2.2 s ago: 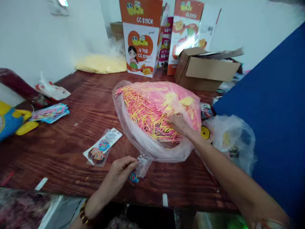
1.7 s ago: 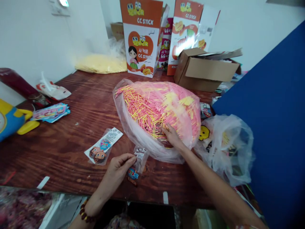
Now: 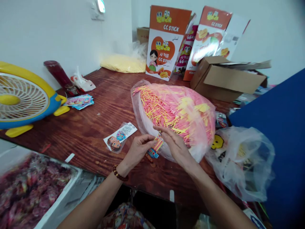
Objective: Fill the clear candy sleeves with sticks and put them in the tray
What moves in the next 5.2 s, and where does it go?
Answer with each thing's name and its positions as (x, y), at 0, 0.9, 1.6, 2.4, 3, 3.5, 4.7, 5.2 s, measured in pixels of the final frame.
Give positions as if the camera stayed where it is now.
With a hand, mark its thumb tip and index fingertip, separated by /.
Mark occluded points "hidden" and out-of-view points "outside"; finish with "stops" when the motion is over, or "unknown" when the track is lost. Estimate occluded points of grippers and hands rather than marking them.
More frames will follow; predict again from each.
clear cartoon candy sleeve: (154, 149) (148, 141) (150, 143) (149, 149) (146, 143) (149, 138) (142, 142) (142, 142)
bunch of pink and yellow candy sticks: (158, 142) (150, 137) (151, 140) (152, 144) (148, 139) (150, 136) hidden (145, 137)
left hand: (158, 141)/(159, 143) (151, 144)/(149, 143) (152, 147)/(152, 145) (151, 150)/(150, 151) (149, 145)/(147, 144) (145, 143)/(148, 136) (160, 142)/(162, 137) (170, 151)/(169, 144)
right hand: (162, 133)/(156, 127) (156, 135)/(157, 138) (158, 131)/(157, 132) (155, 137)/(155, 138) (162, 127)/(164, 130) (152, 133)/(155, 135) (176, 135)/(175, 134) (181, 141)/(178, 138)

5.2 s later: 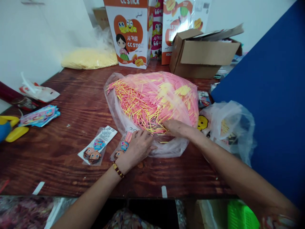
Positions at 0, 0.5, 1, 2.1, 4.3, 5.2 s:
clear cartoon candy sleeve: (97, 146) (97, 146) (97, 146) (100, 142) hidden (120, 160)
bunch of pink and yellow candy sticks: hidden hidden hidden hidden (158, 124) (137, 138)
left hand: (155, 146)/(154, 139) (156, 149)/(153, 142) (155, 148)/(155, 139) (102, 137)/(99, 131) unknown
right hand: (166, 132)/(164, 129) (166, 132)/(164, 131) (161, 120)/(163, 123) unknown

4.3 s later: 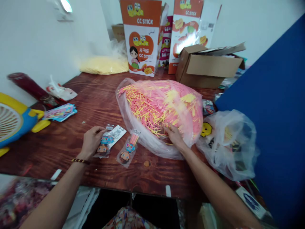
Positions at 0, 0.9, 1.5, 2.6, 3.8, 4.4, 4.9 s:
clear cartoon candy sleeve: hidden (133, 153) (141, 154) (145, 142) (138, 143) (134, 147) (134, 150)
bunch of pink and yellow candy sticks: (166, 126) (149, 135) (163, 124) (148, 135) (140, 136) (137, 139) (137, 144)
right hand: (165, 125)/(165, 127) (145, 137)/(150, 142) (165, 119)/(162, 120) (158, 115)/(155, 119) (142, 135)/(148, 138) (141, 133)/(142, 136) (143, 140)/(145, 145)

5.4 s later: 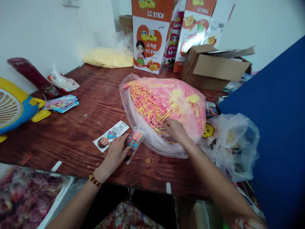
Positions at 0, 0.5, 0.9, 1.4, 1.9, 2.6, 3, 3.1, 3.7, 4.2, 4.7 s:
clear cartoon candy sleeve: (111, 135) (115, 135) (114, 133) (114, 133) (113, 136) (112, 136) (137, 147) (139, 148) (144, 150) (145, 149) (149, 145)
bunch of pink and yellow candy sticks: hidden hidden hidden (175, 116) (167, 125) (168, 125) (159, 123) (156, 127) (172, 123) (170, 125) (160, 133)
left hand: (130, 145)/(129, 136) (117, 127)/(113, 123) (118, 128)/(116, 126) (119, 128)/(116, 126) (117, 125)/(116, 126) (117, 124)/(115, 126) (148, 136)/(145, 139) (150, 137)/(147, 141) (152, 140)/(148, 146) (152, 138)/(149, 146) (154, 136)/(154, 139)
right hand: (166, 125)/(164, 125) (177, 124)/(175, 124) (177, 121)/(176, 122) (170, 117)/(169, 118) (164, 126)/(164, 126) (165, 126)/(164, 125) (158, 126)/(157, 128) (154, 130)/(156, 133) (174, 118)/(173, 115) (174, 119)/(173, 119) (162, 127)/(158, 123)

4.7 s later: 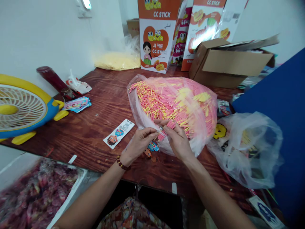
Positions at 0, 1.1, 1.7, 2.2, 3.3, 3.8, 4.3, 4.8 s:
clear cartoon candy sleeve: (153, 143) (133, 143) (131, 143) (133, 144) (137, 144) stops
bunch of pink and yellow candy sticks: (165, 131) (150, 132) (144, 135) (141, 136) stops
bunch of pink and yellow candy sticks: hidden hidden hidden hidden hidden hidden (183, 114) (179, 122)
left hand: (159, 134)/(159, 137) (151, 134)/(152, 132) (149, 140)/(148, 138) (135, 142)/(134, 137) (124, 127)/(120, 124) (122, 125)/(121, 125) (120, 122)/(123, 123) (120, 119)/(119, 118)
right hand: (166, 125)/(162, 121) (157, 127)/(157, 131) (149, 133)/(150, 136) (146, 134)/(148, 138) (183, 119)/(179, 119) (181, 114)/(181, 117) (177, 116)/(178, 120) (175, 123)/(174, 125)

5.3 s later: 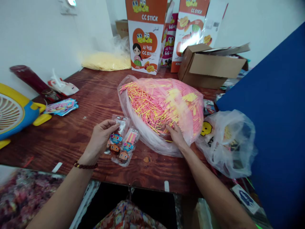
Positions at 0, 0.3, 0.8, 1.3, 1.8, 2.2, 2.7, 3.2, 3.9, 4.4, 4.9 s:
clear cartoon candy sleeve: (117, 136) (125, 143) (136, 151) (133, 155) (138, 148) (138, 148) (139, 145) (140, 139) (129, 153) (127, 146) (126, 147)
bunch of pink and yellow candy sticks: (171, 125) (168, 125) (156, 127) (148, 133) (159, 125) (153, 132) (143, 139) (141, 135) (133, 145) (131, 137) (131, 137)
left hand: (121, 125)/(117, 126) (130, 130)/(126, 132) (143, 140)/(141, 143) (139, 142)/(137, 150) (140, 142)/(140, 147) (140, 141)/(141, 145) (142, 136)/(143, 138) (135, 133)/(137, 133) (132, 150)/(131, 149) (122, 141)/(122, 136) (115, 131)/(110, 127)
right hand: (165, 126)/(165, 126) (164, 126)/(163, 127) (152, 131)/(152, 133) (145, 136)/(148, 139) (155, 122)/(156, 120) (150, 128)/(149, 127) (143, 131)/(139, 124) (145, 131)/(146, 135) (139, 140)/(142, 145) (151, 125)/(150, 127) (173, 121)/(172, 121)

